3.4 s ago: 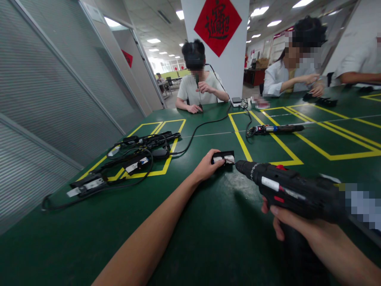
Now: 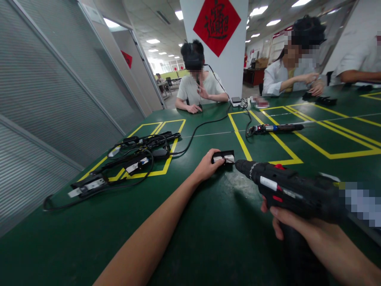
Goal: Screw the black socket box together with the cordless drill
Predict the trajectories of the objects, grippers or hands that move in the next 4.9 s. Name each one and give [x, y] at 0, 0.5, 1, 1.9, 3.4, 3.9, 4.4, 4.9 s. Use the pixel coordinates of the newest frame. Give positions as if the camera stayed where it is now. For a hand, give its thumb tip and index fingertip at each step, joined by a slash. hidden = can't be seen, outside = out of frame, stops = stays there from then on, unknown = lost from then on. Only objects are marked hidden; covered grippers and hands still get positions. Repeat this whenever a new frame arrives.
black cordless drill: [295, 199] [298, 212] [293, 209] [296, 207] hidden [291, 206] stops
right hand: [274, 204]/[282, 236] [270, 219]/[267, 222] [270, 216]/[266, 217] [267, 216]/[266, 218] unknown

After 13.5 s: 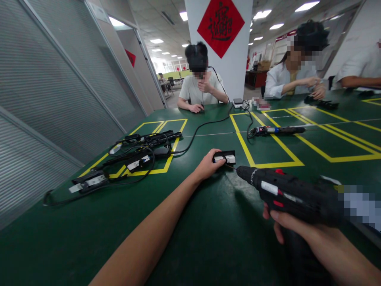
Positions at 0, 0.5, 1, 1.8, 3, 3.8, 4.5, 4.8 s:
right hand: [269, 209]/[265, 207] [269, 207]/[265, 210] [269, 207]/[265, 208] [269, 207]/[268, 219] [270, 206]/[265, 203] [269, 205]/[265, 204] [270, 205]/[265, 212] [268, 205]/[264, 204]

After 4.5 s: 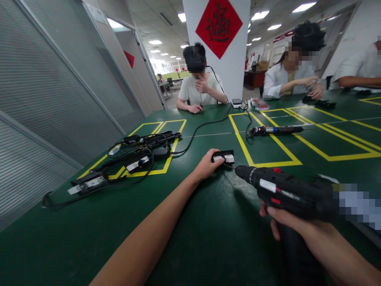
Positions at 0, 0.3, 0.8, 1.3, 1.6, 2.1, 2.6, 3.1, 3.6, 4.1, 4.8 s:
right hand: [268, 203]/[263, 210] [266, 204]/[262, 203] [266, 202]/[266, 203] [266, 201]/[262, 203] [266, 203]/[262, 203] [267, 202]/[262, 204] [265, 205]/[262, 204] [265, 204]/[263, 203] [266, 204]/[263, 203] [265, 204]/[262, 199] [265, 204]/[265, 205]

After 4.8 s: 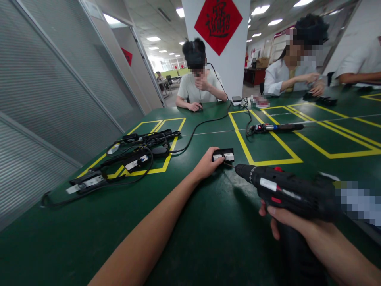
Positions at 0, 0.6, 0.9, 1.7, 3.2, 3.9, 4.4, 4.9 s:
black cordless drill: [294, 202] [294, 201] [294, 201] [294, 202] [294, 202] [285, 198] [285, 198] [274, 208]
left hand: [223, 158]/[221, 150] [223, 158]/[222, 150] [223, 158]/[222, 150] [223, 158]/[221, 151] [224, 158]/[221, 151] [225, 160]/[223, 152] [224, 160]/[223, 150] [228, 166]/[230, 157]
right hand: [266, 203]/[266, 204] [264, 203]/[264, 202] [265, 204]/[264, 202] [270, 204]/[264, 212] [266, 203]/[266, 189] [266, 199]/[260, 212] [268, 199]/[263, 213] [275, 220]/[268, 180]

